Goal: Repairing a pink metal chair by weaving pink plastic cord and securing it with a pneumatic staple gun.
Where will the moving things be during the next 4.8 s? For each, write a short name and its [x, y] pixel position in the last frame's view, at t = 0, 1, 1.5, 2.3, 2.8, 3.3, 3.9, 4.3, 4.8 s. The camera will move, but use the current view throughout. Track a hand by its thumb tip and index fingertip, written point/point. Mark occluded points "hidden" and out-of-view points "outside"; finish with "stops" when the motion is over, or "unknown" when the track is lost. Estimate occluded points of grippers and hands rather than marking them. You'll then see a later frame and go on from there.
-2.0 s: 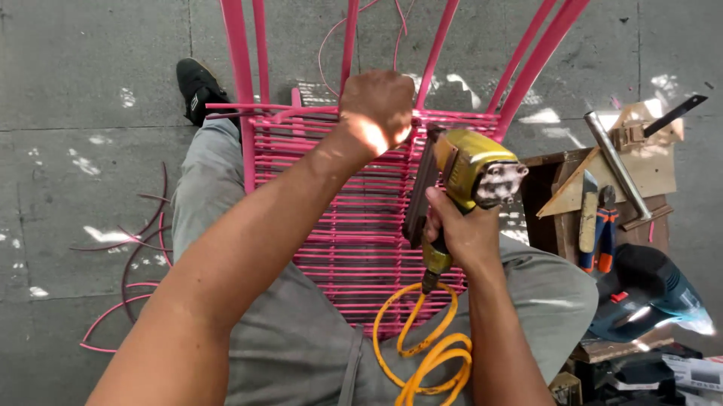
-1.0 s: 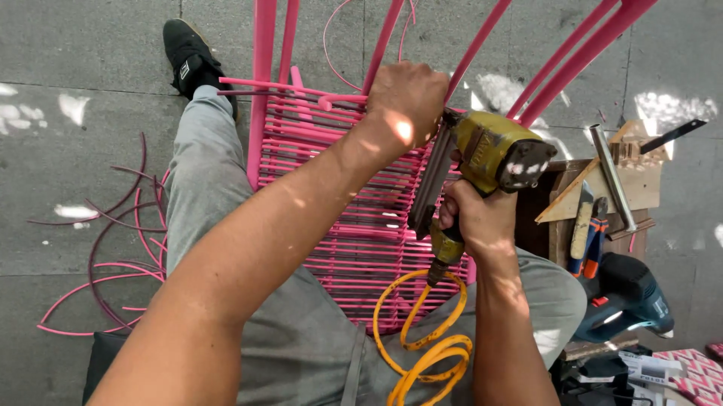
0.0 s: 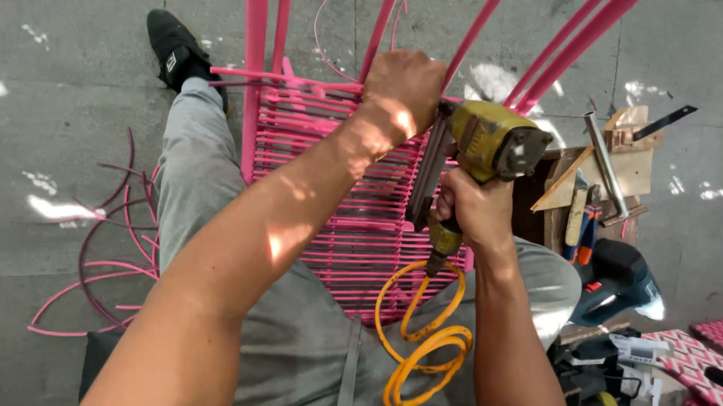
pink metal chair with woven cord: [375, 175] [377, 175] [375, 173] [405, 164] [385, 150] stops
yellow pneumatic staple gun: [474, 162] [475, 162] [475, 166] [451, 222] [426, 176] [437, 171] [422, 161] stops
pink plastic cord strand: [339, 87] [341, 86] [340, 84] [392, 95] [392, 92] [397, 89] [399, 89] [401, 89] [405, 88]
left hand: [423, 86]/[424, 84] [429, 84]/[425, 86] [423, 90]/[418, 95] [373, 92]/[364, 88] [365, 81]/[365, 81] [364, 80]/[366, 75] [365, 76]/[367, 73] stops
right hand: [446, 172]/[449, 150] [444, 172]/[446, 151] [445, 181]/[447, 184] [427, 236]/[431, 238] [395, 182]/[404, 178] [407, 184]/[414, 156] [394, 175]/[397, 146] [390, 172]/[396, 143] [387, 168]/[393, 143]

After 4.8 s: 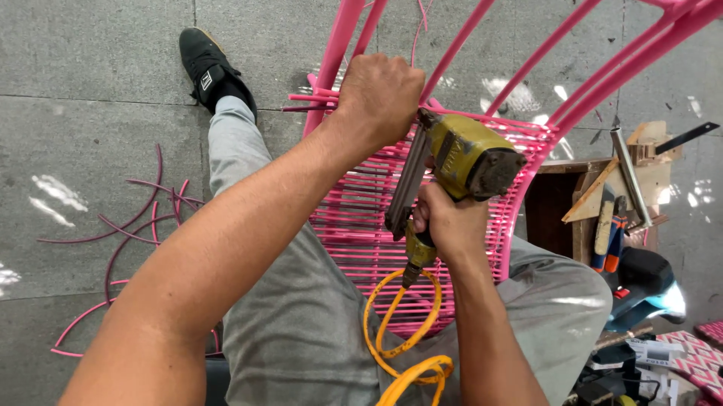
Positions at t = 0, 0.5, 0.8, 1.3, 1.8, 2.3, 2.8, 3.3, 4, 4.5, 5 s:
pink metal chair with woven cord: [418, 167] [431, 168] [437, 164] [446, 165] [442, 164] [447, 159] [445, 158] [447, 157] [446, 154] [456, 160] [466, 161]
yellow pneumatic staple gun: [452, 178] [450, 204] [460, 235] [455, 231] [447, 226] [433, 207] [411, 161] [415, 159] [410, 158] [412, 156] [431, 236]
pink plastic cord strand: [434, 111] [431, 111] [422, 106] [377, 96] [371, 95] [374, 90] [381, 90] [383, 89] [385, 86] [384, 87] [377, 91]
left hand: [400, 99]/[400, 95] [401, 93]/[403, 91] [391, 91]/[389, 93] [366, 95]/[348, 89] [360, 93]/[338, 82] [357, 91]/[343, 77] [345, 80]/[346, 73] [341, 76]/[347, 69] [342, 71]/[347, 66] [355, 74]/[353, 67] [347, 87]/[339, 86]
right hand: [422, 188]/[426, 164] [424, 216]/[429, 224] [438, 250]/[444, 258] [431, 246]/[438, 252] [426, 241]/[433, 243] [408, 219]/[414, 221] [380, 181]/[381, 154] [379, 177]/[378, 145] [371, 173]/[373, 145] [386, 176]/[396, 183] [435, 279]/[446, 216]

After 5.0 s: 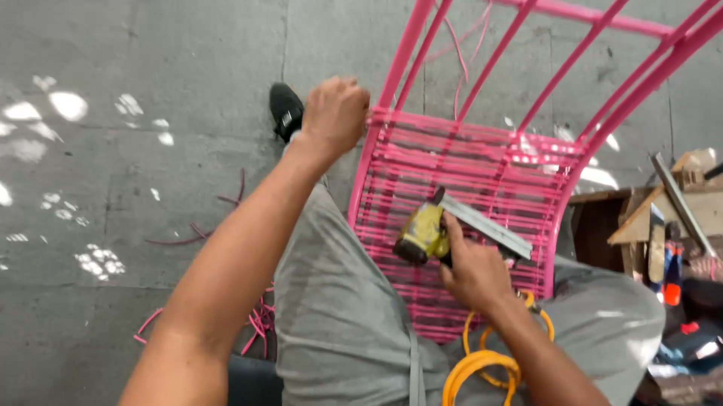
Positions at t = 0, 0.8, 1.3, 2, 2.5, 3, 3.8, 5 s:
pink metal chair with woven cord: [469, 171] [450, 177] [449, 176] [456, 175] stops
yellow pneumatic staple gun: [443, 237] [415, 250] stops
blue and orange cutting pliers: [672, 262] [642, 261] [634, 251] [530, 150] [405, 107] [425, 119] [487, 217] [503, 212]
pink plastic cord strand: [390, 115] [391, 125] [375, 127] [396, 133] [397, 139] [402, 127] [376, 132] [396, 127]
left hand: [365, 109]/[359, 109] [327, 122]/[333, 137] [351, 117]/[368, 139] [384, 145]/[399, 143] [389, 134]/[388, 152] [391, 123]/[408, 132] [359, 137]/[367, 132] [390, 124]/[383, 124]
right hand: [444, 269]/[450, 210] [619, 266]/[636, 255] [613, 262]/[650, 254] [550, 168]/[512, 132] [432, 106]/[411, 91] [432, 133]/[438, 135] [482, 233]/[496, 203] [398, 127]/[410, 122]

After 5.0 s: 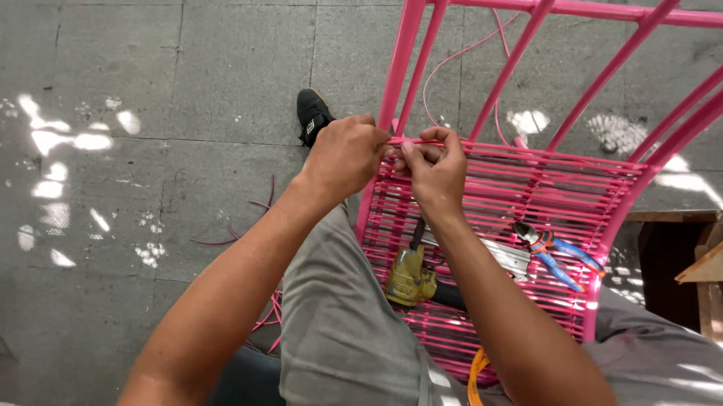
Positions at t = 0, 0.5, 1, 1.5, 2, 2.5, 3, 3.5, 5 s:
pink metal chair with woven cord: [503, 194] [503, 194] [488, 187] [489, 194] [496, 193] stops
yellow pneumatic staple gun: [432, 282] [432, 282] [432, 282] [432, 282] [436, 277] [428, 199] [422, 189] [416, 187] [418, 280]
pink plastic cord strand: [409, 141] [398, 131] [389, 126] [398, 138] [403, 135] [402, 133] [404, 130] [407, 128] [412, 132]
left hand: [389, 144]/[384, 144] [384, 127]/[372, 123] [381, 129]/[369, 125] [387, 136]/[373, 135] [386, 136]/[370, 136] [383, 132]/[373, 133] [385, 131]/[372, 136] [386, 132]/[374, 136] [391, 134]/[377, 134]
right hand: [407, 143]/[422, 135] [420, 134]/[425, 126] [398, 129]/[401, 126] [410, 146]/[419, 132] [431, 308]/[443, 247] [403, 199]/[407, 201] [393, 192]/[397, 201] [390, 192]/[393, 202] [405, 313]/[426, 250]

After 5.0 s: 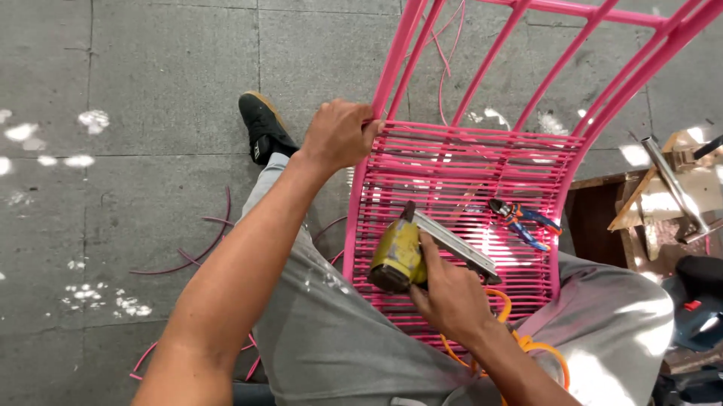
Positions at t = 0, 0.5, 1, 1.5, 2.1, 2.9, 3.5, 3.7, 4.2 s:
pink metal chair with woven cord: [465, 175] [464, 177] [463, 173] [447, 173] stops
yellow pneumatic staple gun: [418, 257] [405, 263] [393, 265] stops
blue and orange cutting pliers: [522, 221] [522, 221] [512, 217] [517, 188] [398, 110] [421, 113] [469, 224] [482, 221] [482, 221]
pink plastic cord strand: [395, 124] [392, 128] [389, 122] [365, 135] [366, 139] [371, 128] [367, 134] [367, 134] [377, 121]
left hand: [381, 126]/[365, 128] [378, 127]/[366, 126] [375, 126]/[359, 125] [306, 149]/[311, 159] [356, 141]/[351, 131] [357, 139]/[359, 139] [311, 151]/[308, 157] [360, 185]/[357, 179] [369, 118]/[357, 125]
right hand: [413, 289]/[424, 228] [397, 291]/[406, 237] [493, 233]/[500, 205] [509, 209]/[508, 187] [420, 117]/[414, 105] [421, 136]/[420, 135] [462, 238]/[470, 201] [445, 210]/[447, 191] [379, 156]/[371, 155]

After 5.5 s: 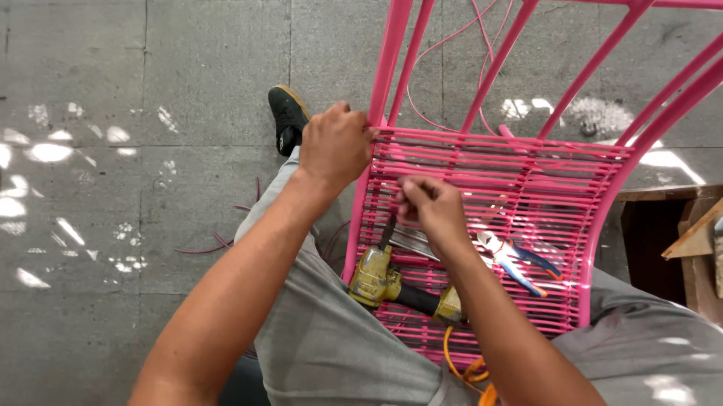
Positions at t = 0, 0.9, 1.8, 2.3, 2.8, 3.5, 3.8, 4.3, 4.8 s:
pink metal chair with woven cord: [488, 183] [506, 185] [498, 176] [496, 177] [499, 176] [500, 175] [504, 173] [513, 174] [512, 179]
yellow pneumatic staple gun: [404, 282] [419, 281] [427, 189] [427, 184] [426, 186] [419, 184] [421, 182] [431, 224] [423, 266]
pink plastic cord strand: [393, 131] [406, 134] [399, 123] [406, 127] [409, 124] [410, 122] [411, 119] [417, 122] [417, 128]
left hand: [377, 129]/[363, 130] [381, 134]/[372, 133] [369, 129]/[372, 124] [376, 129]/[374, 122] [378, 129]/[376, 122] [378, 124]/[378, 120] [378, 124]/[379, 119] [388, 126]/[384, 120] [393, 128]/[382, 122]
right hand: [410, 182]/[399, 183] [422, 314]/[416, 248] [397, 214]/[399, 184] [398, 209]/[397, 179] [397, 213]/[396, 180] [384, 211]/[388, 181] [383, 212]/[390, 184] [398, 243]/[409, 247] [413, 293]/[426, 238]

